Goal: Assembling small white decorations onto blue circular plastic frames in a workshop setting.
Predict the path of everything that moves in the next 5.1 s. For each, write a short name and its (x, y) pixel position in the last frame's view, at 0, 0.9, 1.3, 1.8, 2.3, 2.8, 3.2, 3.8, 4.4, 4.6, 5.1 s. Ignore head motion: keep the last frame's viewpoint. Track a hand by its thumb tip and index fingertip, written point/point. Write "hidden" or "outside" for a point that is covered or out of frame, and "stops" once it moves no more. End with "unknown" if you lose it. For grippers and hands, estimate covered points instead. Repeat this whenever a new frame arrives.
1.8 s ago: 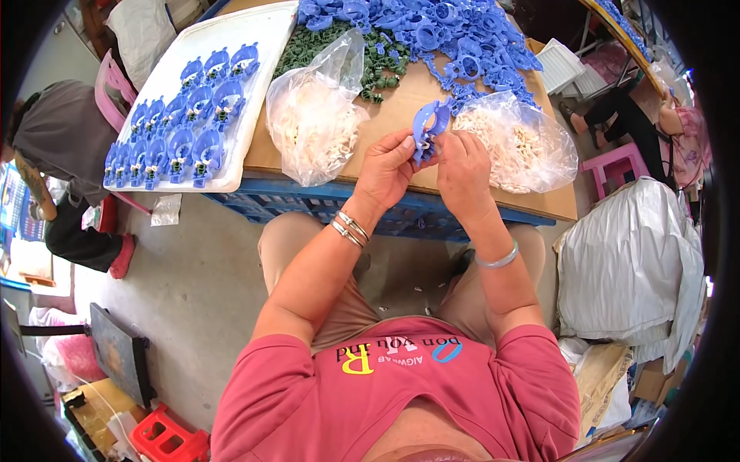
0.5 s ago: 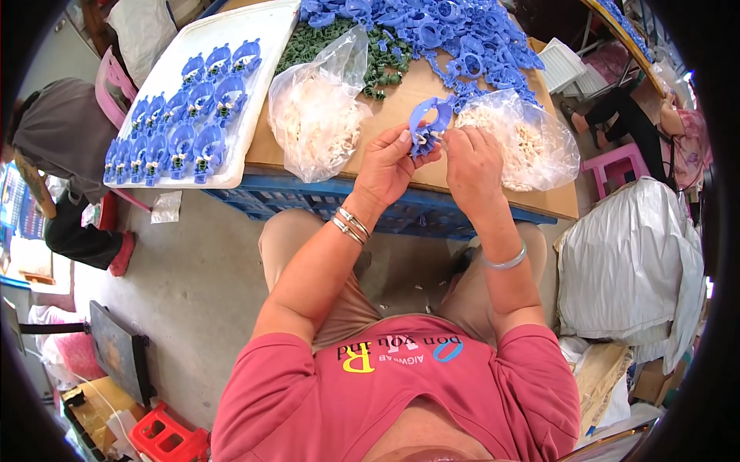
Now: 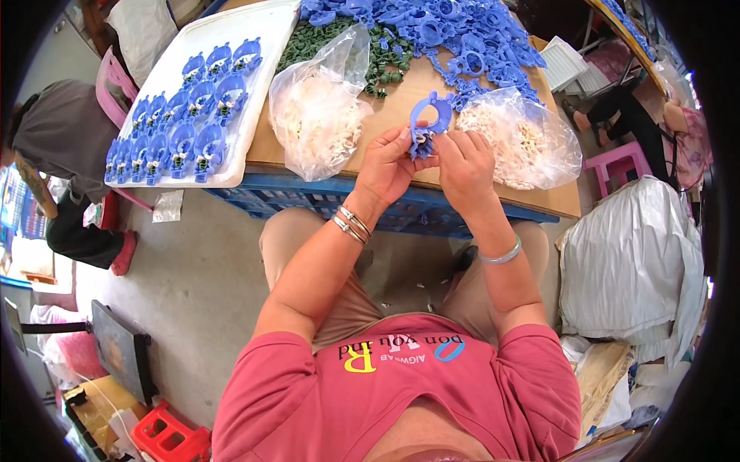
left hand: (406, 129)/(425, 123) (409, 132)/(424, 124) (414, 136)/(426, 123) (398, 123)/(417, 122) (397, 123)/(419, 125) (404, 124)/(423, 127) (414, 131)/(424, 124) (430, 157)/(433, 132) (391, 124)/(404, 126) stops
right hand: (444, 152)/(441, 144) (436, 141)/(439, 139) (439, 137)/(440, 139) (435, 139)/(439, 131) (455, 126)/(460, 109) (434, 137)/(457, 98) (427, 138)/(451, 100) (463, 118)/(453, 119) (439, 131)/(443, 109) (438, 132)/(441, 111) (458, 123)/(453, 112)

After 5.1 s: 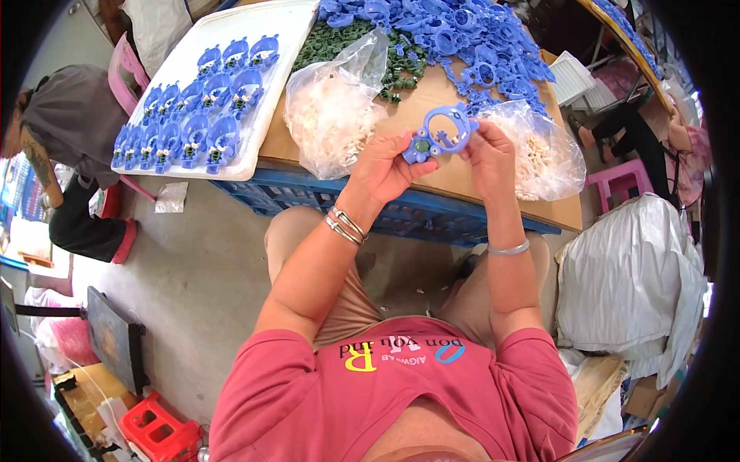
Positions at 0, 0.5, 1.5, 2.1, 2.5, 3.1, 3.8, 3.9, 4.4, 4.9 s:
blue ring-shaped plastic frame with green insert: (439, 133) (453, 155) (448, 155) (406, 118) (404, 114) (418, 118) (426, 119) (428, 120) (424, 119) (413, 115)
small blue plastic stick piece: (444, 137) hidden hidden (439, 135) (451, 130) (435, 138) (434, 140) (434, 140) (431, 143) (435, 152)
left hand: (406, 133)/(419, 135) (414, 143)/(429, 149) (414, 143)/(426, 149) (385, 123)/(388, 120) (384, 120)/(393, 119) (395, 125)/(404, 121) (405, 128)/(413, 123) (408, 130)/(414, 124) (401, 125)/(410, 121) (384, 118)/(398, 119)
right hand: (469, 132)/(464, 121) (447, 159)/(444, 149) (439, 153)/(439, 141) (444, 140)/(440, 127) (454, 130)/(451, 116) (438, 142)/(437, 129) (437, 143)/(439, 127) (436, 143)/(438, 127) (435, 146)/(433, 134) (441, 143)/(439, 143)

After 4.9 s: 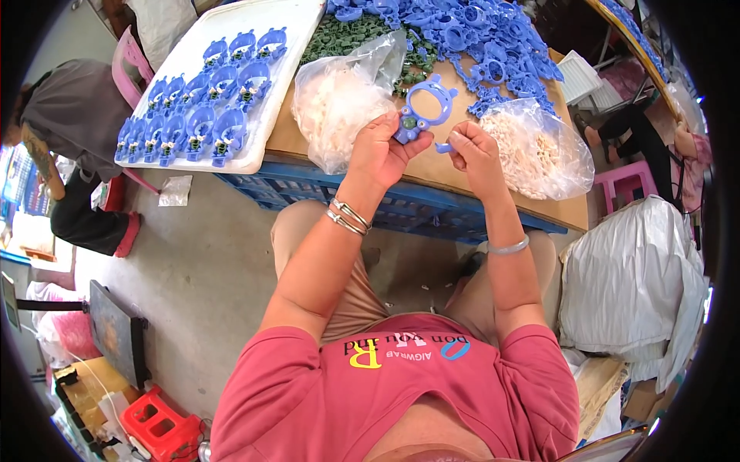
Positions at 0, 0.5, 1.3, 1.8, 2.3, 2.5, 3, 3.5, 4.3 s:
blue ring-shaped plastic frame with green insert: (423, 110) (443, 129) (419, 112) (425, 114) (437, 123) (439, 125) (440, 130) (442, 131) (435, 121)
left hand: (394, 112)/(408, 113) (410, 121)/(424, 127) (396, 114)/(405, 117) (400, 114)/(410, 117) (403, 118)/(418, 123) (406, 118)/(420, 124) (408, 122)/(424, 130) (412, 123)/(428, 133) (407, 118)/(418, 124)
right hand: (451, 139)/(448, 139) (445, 147)/(440, 137) (447, 144)/(446, 132) (447, 146)/(448, 143) (442, 144)/(434, 131) (439, 147)/(434, 135) (439, 150)/(434, 136) (440, 149)/(437, 140) (441, 144)/(432, 131)

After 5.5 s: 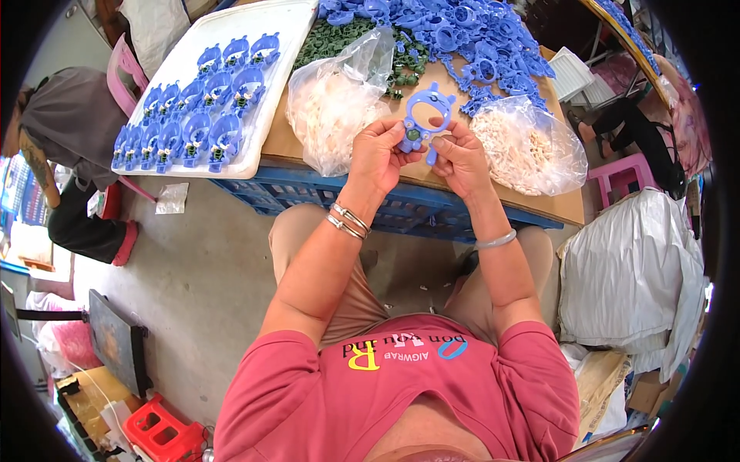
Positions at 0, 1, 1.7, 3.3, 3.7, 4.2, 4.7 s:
blue ring-shaped plastic frame with green insert: (424, 118) (426, 120) (427, 115) (403, 109) (405, 108) (410, 111) (414, 108)
small blue plastic stick piece: (432, 155) (435, 139) (434, 133) hidden hidden hidden hidden
left hand: (400, 123)/(407, 124) (404, 126)/(408, 125) (404, 127)/(405, 122) (385, 117)/(386, 115) (387, 117)/(389, 115) (393, 117)/(396, 115) (397, 116)/(400, 113)
right hand: (438, 137)/(433, 129) (438, 142)/(437, 131) (435, 138)/(441, 125) (463, 91)/(462, 87) (465, 85)/(464, 84) (429, 120)/(428, 113) (431, 111)/(432, 108)

